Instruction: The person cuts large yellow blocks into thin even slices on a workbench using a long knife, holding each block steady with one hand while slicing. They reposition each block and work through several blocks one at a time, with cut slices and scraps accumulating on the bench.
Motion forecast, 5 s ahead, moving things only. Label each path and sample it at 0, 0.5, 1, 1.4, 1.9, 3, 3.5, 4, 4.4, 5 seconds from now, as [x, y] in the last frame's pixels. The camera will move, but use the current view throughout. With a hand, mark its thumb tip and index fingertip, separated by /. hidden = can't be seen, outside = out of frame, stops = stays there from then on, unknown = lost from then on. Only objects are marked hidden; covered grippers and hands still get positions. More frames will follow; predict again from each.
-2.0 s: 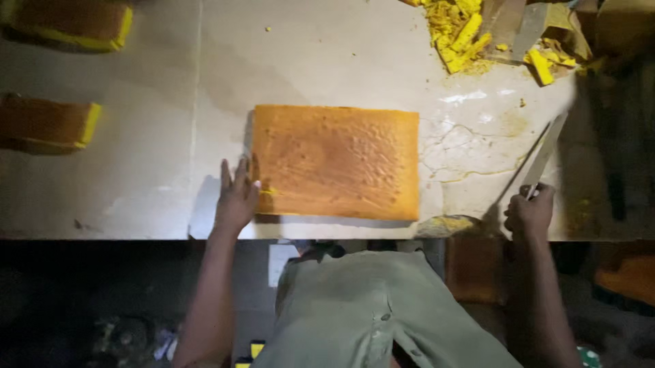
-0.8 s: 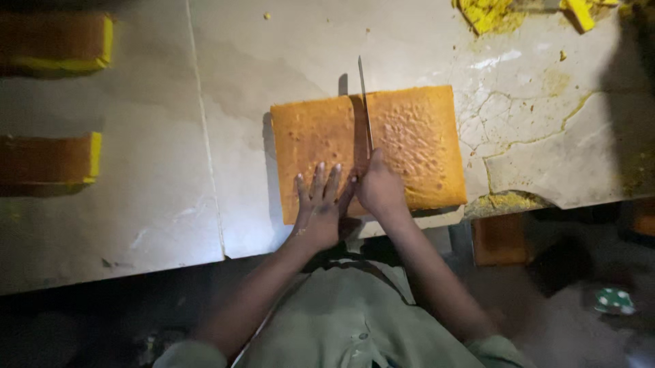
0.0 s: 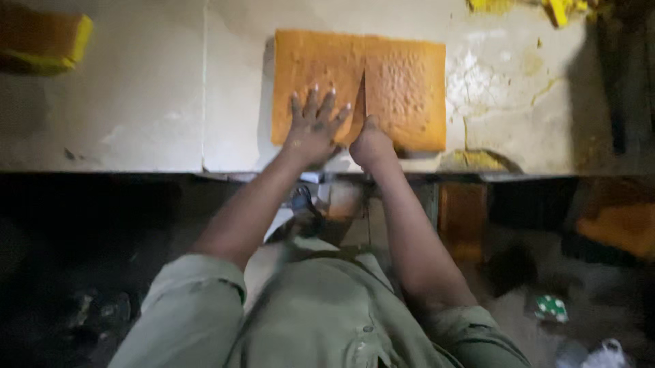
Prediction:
long knife: [365, 100] [365, 154] [323, 39] [326, 51] [319, 66] [409, 50] [412, 40] [414, 107] [411, 160] [420, 187]
large yellow cake slab: [359, 92] [359, 92] [359, 92] [359, 92] [359, 92] [359, 92] [359, 92] [359, 92] [363, 93] [399, 104]
left hand: [345, 150]/[352, 103] [342, 154]/[349, 106] [299, 165]/[289, 111] [299, 160]/[291, 111] [307, 149]/[294, 95] [315, 159]/[310, 107] [390, 155]/[399, 109] [398, 145]/[410, 100] [401, 150]/[411, 102] [405, 104]/[408, 76]
right hand: [356, 132]/[367, 116] [361, 183]/[373, 161] [318, 99]/[330, 83] [320, 113]/[332, 99] [315, 116]/[328, 97] [404, 116]/[413, 103] [400, 94]/[413, 81] [405, 143]/[416, 126] [404, 187]/[415, 166] [389, 229]/[401, 225]

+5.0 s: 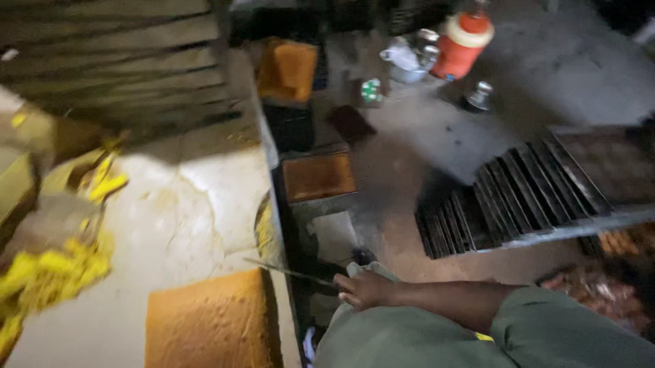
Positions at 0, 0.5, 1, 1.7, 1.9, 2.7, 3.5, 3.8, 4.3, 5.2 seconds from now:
long knife: [295, 274] [277, 224] [265, 327] outside outside [163, 208] [262, 312] [224, 334] [285, 316] [266, 282]
large yellow cake slab: [210, 327] [167, 232] [186, 183] stops
narrow yellow cake block: hidden hidden hidden hidden hidden [186, 287] outside outside outside outside
left hand: [209, 326]/[176, 332] [174, 258]/[149, 270] outside outside outside [167, 309]/[130, 327] [273, 355]/[213, 359] [244, 345]/[206, 360] [248, 344]/[211, 360] outside
right hand: [345, 298]/[337, 282] [314, 239]/[301, 225] [282, 263]/[269, 270] outside [19, 319]/[6, 315] [225, 230]/[216, 226] [326, 295]/[304, 291] [288, 311]/[265, 306] [348, 298]/[323, 295] [324, 277]/[298, 262]

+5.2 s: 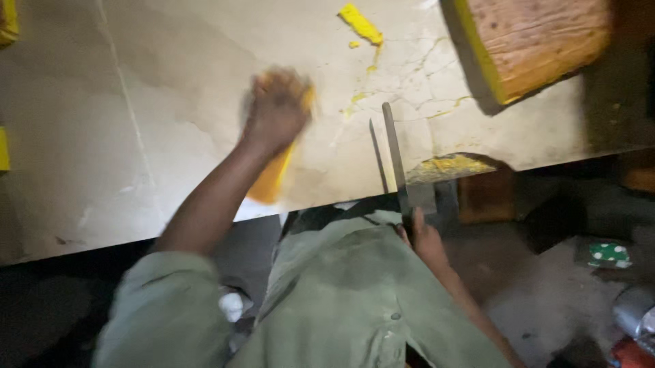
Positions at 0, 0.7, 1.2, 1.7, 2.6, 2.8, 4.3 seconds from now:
long knife: [396, 164] [276, 47] [304, 134] [313, 160] outside outside [369, 192]
narrow yellow cake block: [278, 143] [275, 124] [271, 117] [268, 116] [190, 14] [193, 25] [287, 173]
left hand: [311, 104]/[306, 78] [295, 176]/[276, 139] [293, 168]/[273, 128] [300, 171]/[286, 139] [241, 32]/outside [237, 40]/outside [344, 162]/[331, 131]
right hand: [398, 227]/[417, 202] [293, 112]/[300, 90] [313, 185]/[321, 169] [326, 210]/[332, 195] outside [464, 17]/[463, 29] [386, 242]/[391, 242]

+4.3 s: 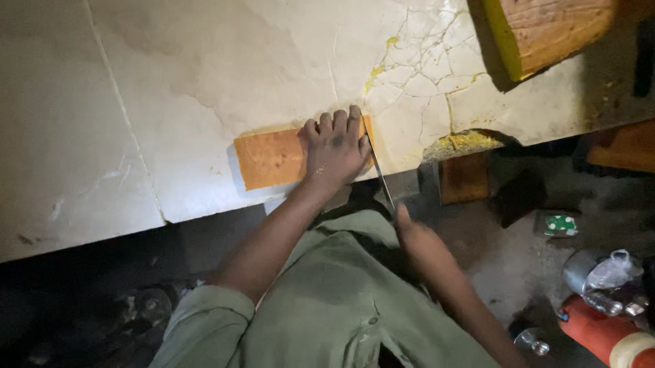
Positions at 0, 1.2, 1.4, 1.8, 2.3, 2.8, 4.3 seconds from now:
long knife: [381, 172] [348, 95] [376, 180] [352, 108] [372, 183] [345, 119] [348, 153]
left hand: [366, 141]/[353, 107] [352, 136]/[340, 106] [354, 141]/[344, 113] [351, 136]/[337, 100] [350, 142]/[336, 109] [346, 137]/[331, 102] [334, 141]/[320, 108]
right hand: [402, 221]/[402, 221] [363, 178]/[369, 147] [396, 272]/[406, 238] [373, 189]/[379, 152] [385, 258]/[390, 215] [362, 208]/[366, 167] [366, 221]/[371, 194]

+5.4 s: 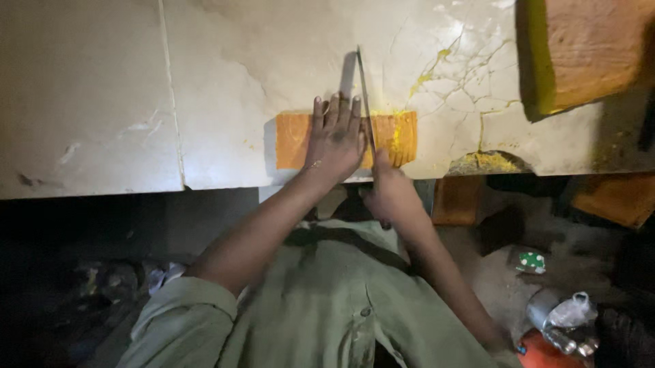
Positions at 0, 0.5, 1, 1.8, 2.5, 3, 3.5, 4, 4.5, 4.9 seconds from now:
long knife: [367, 107] [367, 160] [376, 183] [358, 152] [353, 132] [365, 180] [334, 106] [339, 115] [352, 177] [330, 100]
left hand: [364, 131]/[356, 96] [360, 138]/[352, 101] [359, 138]/[350, 100] [351, 136]/[342, 100] [346, 137]/[335, 101] [342, 137]/[334, 104] [331, 129]/[325, 100] [334, 134]/[326, 99] [334, 137]/[326, 101] [328, 135]/[320, 100]
right hand: [366, 190]/[378, 158] [374, 225]/[381, 193] [384, 250]/[392, 219] [367, 205]/[370, 193] [364, 208]/[374, 177] [376, 219]/[374, 235] [320, 181]/[338, 148] [340, 195]/[355, 158] [355, 238]/[361, 215] [337, 189]/[350, 159]

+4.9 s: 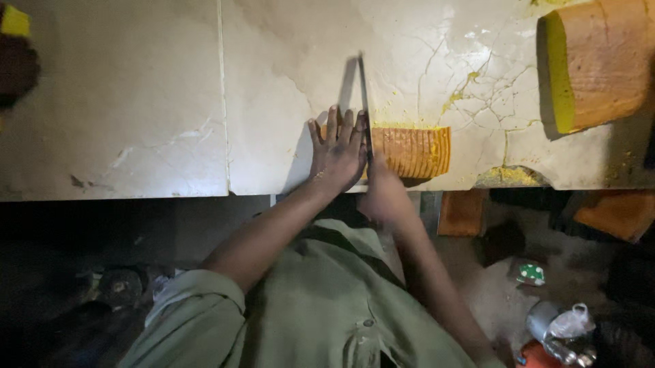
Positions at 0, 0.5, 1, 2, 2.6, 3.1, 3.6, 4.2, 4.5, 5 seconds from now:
long knife: [366, 114] [364, 119] [363, 167] [354, 129] [345, 103] [347, 122] [352, 180] [354, 189] [340, 118] [342, 184]
left hand: [363, 147]/[358, 114] [360, 146]/[356, 111] [359, 149]/[351, 112] [349, 145]/[346, 110] [344, 142]/[337, 107] [340, 141]/[338, 105] [339, 149]/[333, 112] [335, 149]/[332, 113] [331, 144]/[331, 110] [326, 149]/[324, 116]
right hand: [370, 199]/[383, 170] [367, 199]/[381, 166] [365, 229]/[375, 198] [361, 211]/[373, 177] [347, 186]/[355, 161] [348, 199]/[359, 173] [354, 248]/[364, 218] [357, 246]/[356, 236] [334, 201]/[352, 172] [342, 246]/[345, 233]

